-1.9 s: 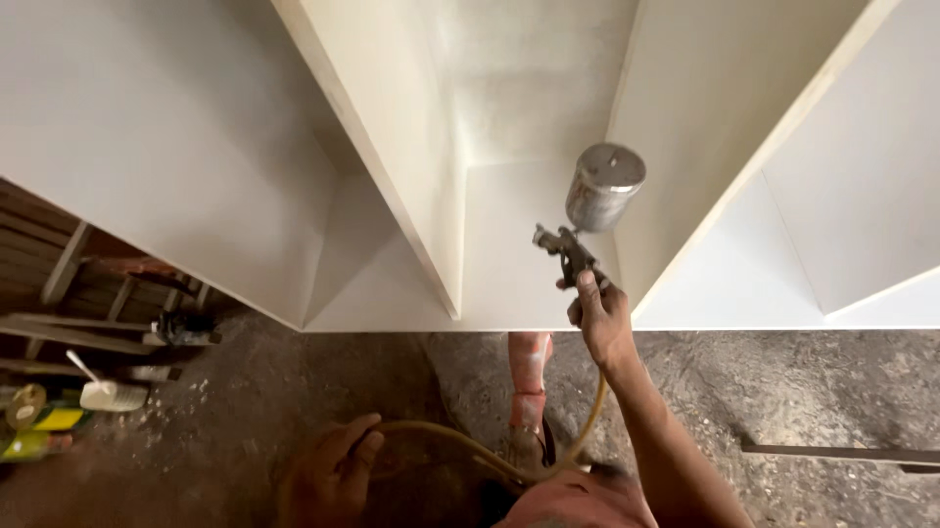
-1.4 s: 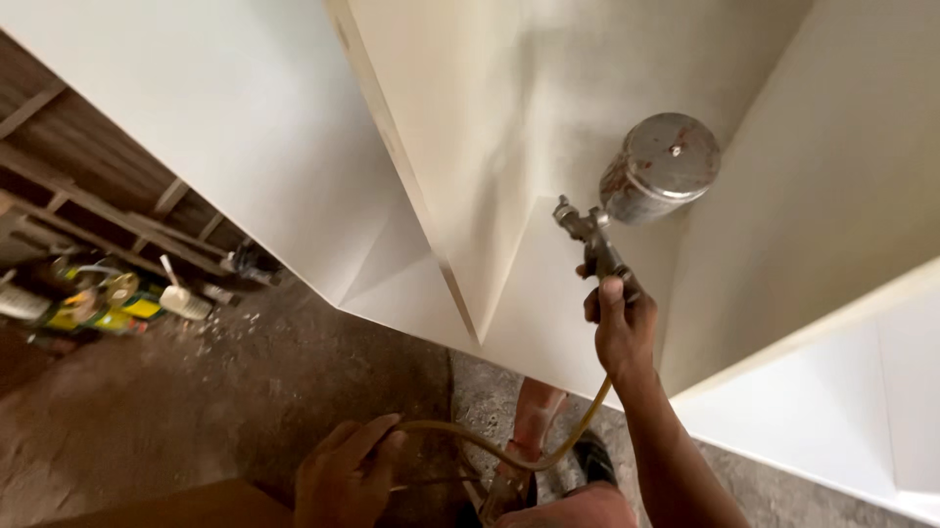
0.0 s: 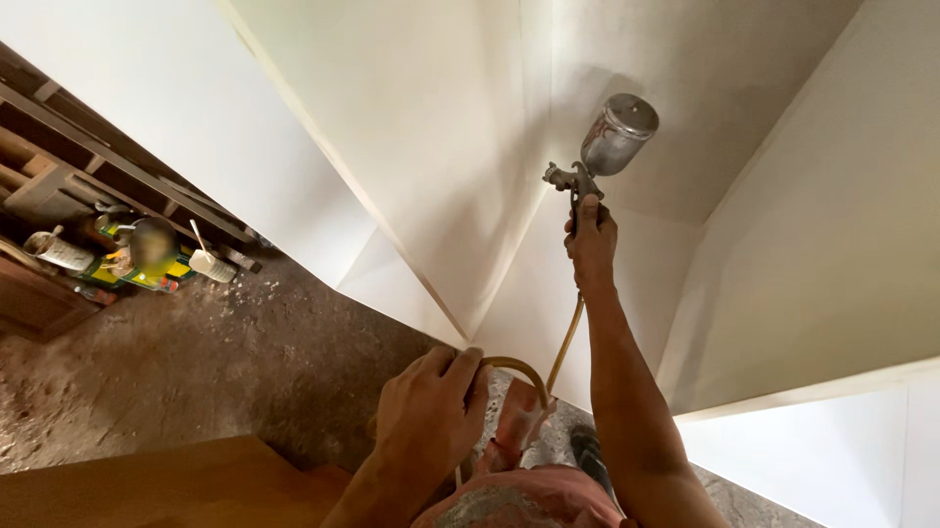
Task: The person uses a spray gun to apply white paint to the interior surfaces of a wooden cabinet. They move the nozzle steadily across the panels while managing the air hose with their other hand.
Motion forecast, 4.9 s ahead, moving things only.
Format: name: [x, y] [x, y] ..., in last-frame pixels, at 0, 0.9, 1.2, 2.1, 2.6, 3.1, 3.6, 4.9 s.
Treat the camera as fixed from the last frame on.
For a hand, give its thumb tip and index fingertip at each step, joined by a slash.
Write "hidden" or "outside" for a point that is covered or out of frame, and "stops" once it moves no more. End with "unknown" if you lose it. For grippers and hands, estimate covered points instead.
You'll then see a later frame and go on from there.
metal spray gun with paint cup: [596, 161] [582, 191] [588, 202] [585, 206] [573, 195] [583, 187] [595, 195] [572, 225]
yellow air hose: [540, 389] [541, 387] [539, 387] [541, 385] [555, 388] [560, 387] [554, 387] [562, 414]
left hand: [486, 372]/[476, 355] [498, 376]/[486, 362] [496, 379]/[485, 366] [513, 384]/[490, 358] [516, 383]/[500, 371] [522, 386]/[506, 375] [529, 390]/[507, 383] [521, 397]/[511, 382]
right hand: [592, 192]/[574, 219] [578, 214]/[566, 238] [578, 222]/[564, 241] [577, 221]/[565, 244] [565, 218]/[568, 229] [576, 212]/[568, 231] [580, 219]/[579, 238] [568, 260]/[566, 278]

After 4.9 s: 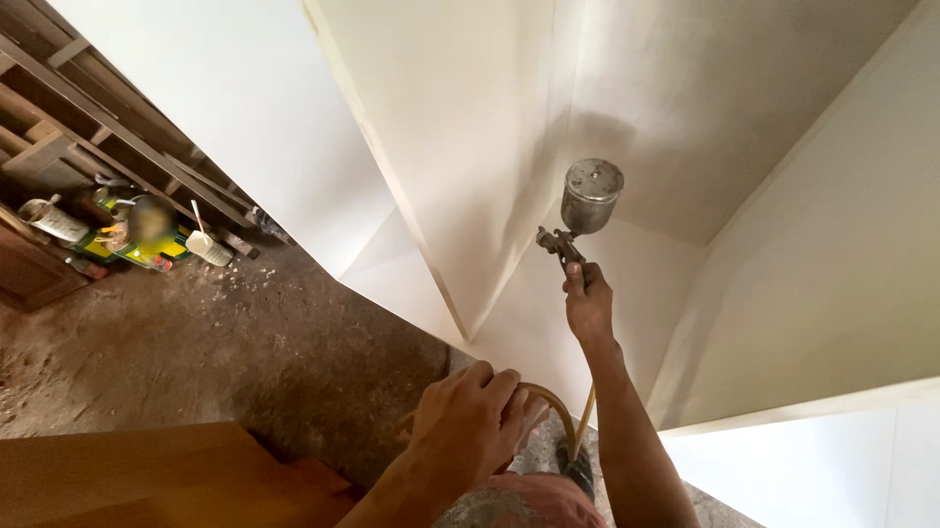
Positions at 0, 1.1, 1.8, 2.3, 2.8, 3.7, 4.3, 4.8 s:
metal spray gun with paint cup: [577, 226] [614, 196] [617, 171] [596, 193] [597, 144] outside outside [643, 40]
yellow air hose: [566, 417] [565, 401] [565, 387] [568, 399] [578, 385] [587, 344] [576, 340] [579, 376]
left hand: [527, 398]/[516, 384] [532, 398]/[516, 393] [540, 405]/[515, 395] [527, 391]/[511, 386] [520, 373]/[510, 362] [497, 346]/[486, 331] [488, 351]/[477, 333] [494, 358]/[487, 339]
right hand: [573, 261]/[569, 280] [603, 220]/[596, 238] [606, 194]/[596, 208] [592, 221]/[582, 246] [600, 175]/[589, 199] [681, 32]/[642, 76] [660, 23]/[624, 68] [657, 105]/[612, 125]

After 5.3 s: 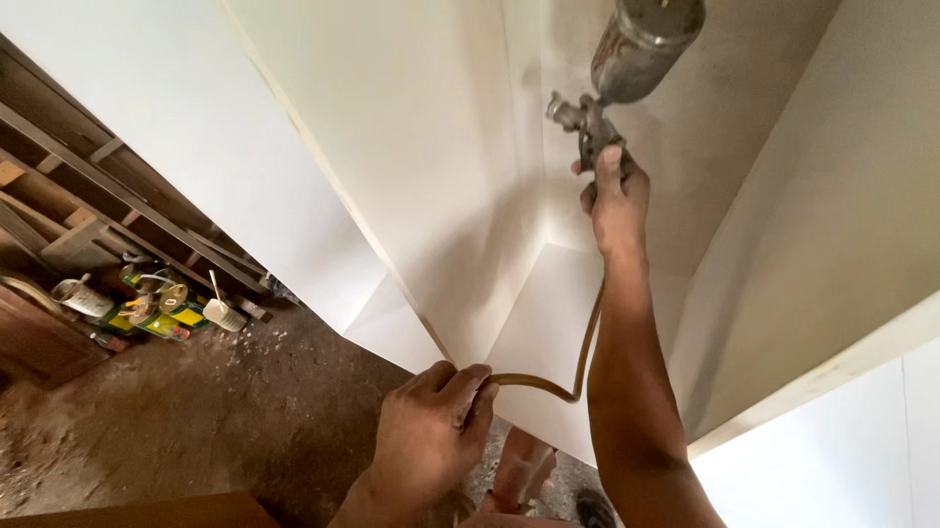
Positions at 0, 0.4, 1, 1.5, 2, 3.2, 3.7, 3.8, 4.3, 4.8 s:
metal spray gun with paint cup: [611, 97] [585, 105] [568, 156] [570, 141] [582, 34] outside outside outside [579, 38] [568, 97]
yellow air hose: [570, 397] [572, 396] [564, 407] [566, 405] [575, 364] [557, 311] [583, 341] [582, 352] [579, 377] [572, 392]
left hand: [492, 390]/[482, 377] [492, 390]/[484, 376] [491, 391]/[485, 382] [490, 384]/[483, 375] [483, 362]/[475, 349] [484, 362]/[472, 342] [484, 365]/[472, 346] [485, 369]/[473, 350] [490, 374]/[480, 355] [494, 381]/[485, 365]
right hand: [614, 148]/[582, 165] [592, 137]/[577, 167] [570, 183]/[559, 208] [570, 169]/[564, 201] [592, 69]/[574, 109] outside outside/[584, 16] outside/[583, 42] [589, 68]/[570, 116] [575, 126]/[563, 160]

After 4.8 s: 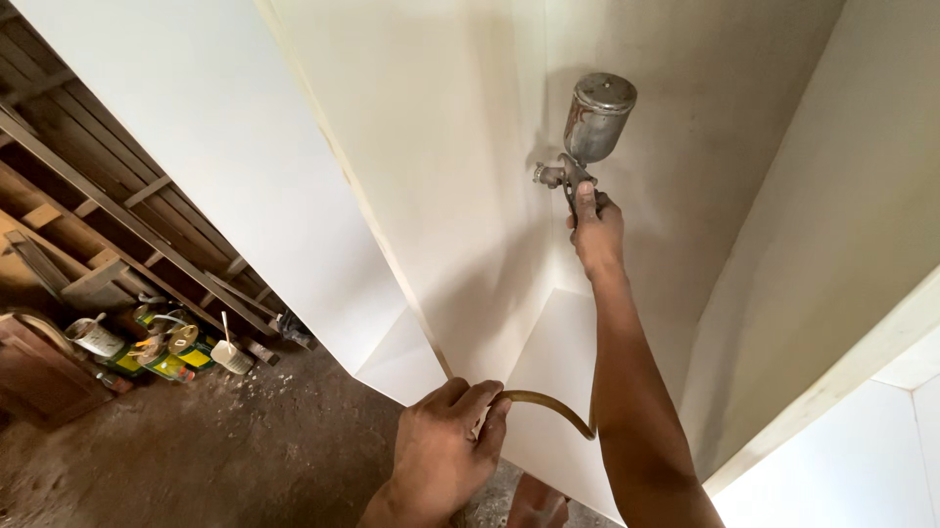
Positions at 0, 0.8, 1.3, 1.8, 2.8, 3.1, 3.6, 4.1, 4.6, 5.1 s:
metal spray gun with paint cup: [579, 155] [577, 191] [563, 77] outside outside outside outside [578, 32] [562, 176] [598, 22]
yellow air hose: [580, 425] [581, 446] [580, 402] [557, 345] [552, 346] [551, 347] [564, 354] [571, 383] [568, 426] [583, 379]
left hand: [502, 405]/[495, 390] [503, 416]/[497, 401] [486, 407]/[479, 390] [471, 383]/[460, 363] [470, 381]/[462, 362] [469, 385]/[463, 366] [480, 394]/[473, 373] [484, 394]/[477, 378] [494, 403]/[488, 386] [490, 404]/[484, 386]
right hand: [585, 180]/[575, 210] [577, 209]/[569, 239] [570, 99]/[560, 141] outside/[545, 33] outside/[543, 23] outside/[552, 13] outside/[577, 45] [587, 66]/[572, 113] [560, 192]/[562, 223] [614, 45]/[591, 102]

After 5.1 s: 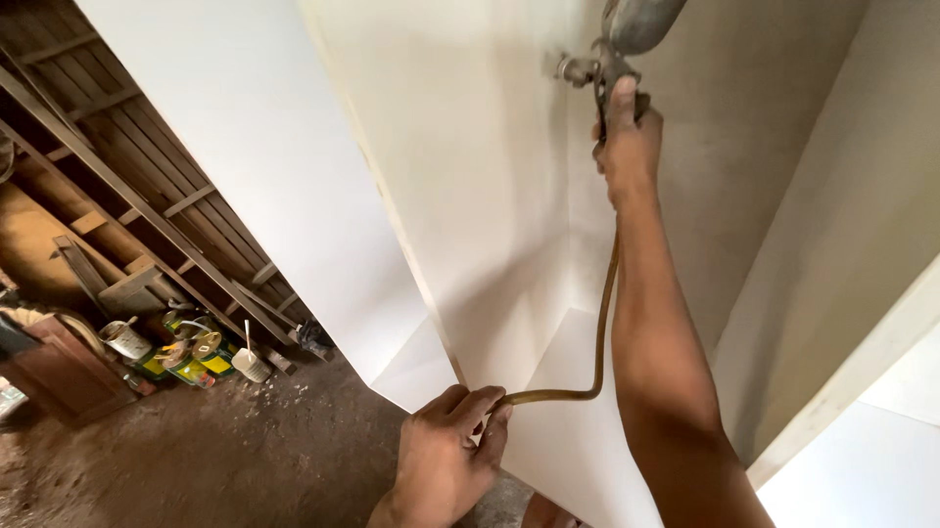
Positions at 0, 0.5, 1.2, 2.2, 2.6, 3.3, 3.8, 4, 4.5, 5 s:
metal spray gun with paint cup: [614, 57] [602, 9] [597, 121] [597, 268] [590, 301] [597, 343] [625, 298] [634, 271] [661, 182] [697, 78]
yellow air hose: [595, 392] [580, 357] [591, 426] [576, 518] [572, 525] [564, 520] [569, 502] [571, 486] [575, 443] [568, 383]
left hand: [504, 413]/[498, 395] [489, 412]/[482, 393] [503, 426]/[494, 409] [506, 480]/[500, 467] [509, 489]/[505, 480] [518, 490]/[505, 494] [520, 487]/[512, 489] [516, 478]/[509, 481] [511, 465]/[505, 455] [503, 447]/[499, 424]
right hand: [628, 77]/[606, 129] [623, 4]/[603, 60] [605, 145]/[592, 180] [598, 291]/[589, 314] [586, 319]/[582, 341] [584, 360]/[592, 375] [611, 320]/[618, 332] [618, 296]/[622, 312] [640, 209]/[643, 232] [700, 89]/[686, 114]

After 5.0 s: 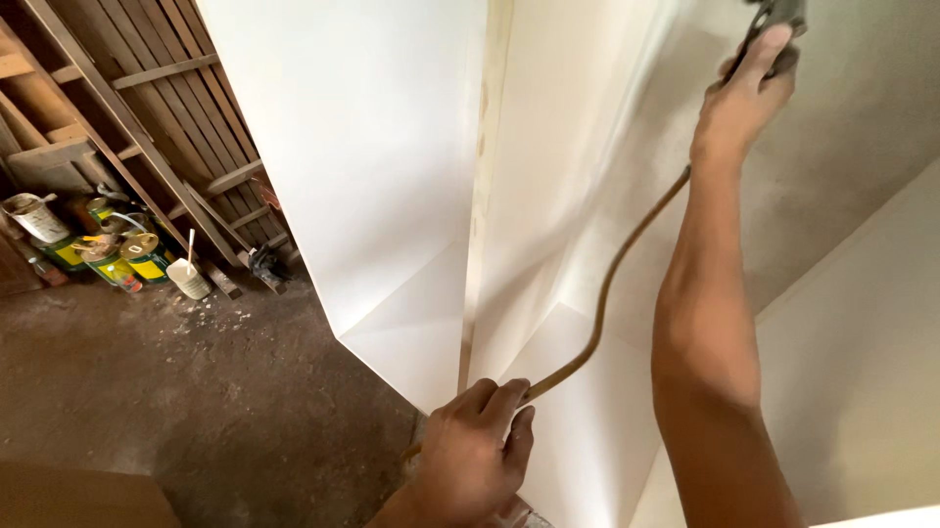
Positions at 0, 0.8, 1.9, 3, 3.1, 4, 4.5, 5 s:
metal spray gun with paint cup: [777, 18] [608, 294] [551, 420] [672, 255] [661, 352] outside outside outside
yellow air hose: [592, 346] [574, 472] outside outside outside outside outside outside
left hand: [528, 413]/[523, 388] [543, 475]/[539, 463] outside outside outside outside outside outside
right hand: [783, 32]/[745, 61] [593, 314]/[598, 328] [545, 483]/[547, 463] [670, 387]/[637, 352] [660, 468]/[625, 417] outside outside outside

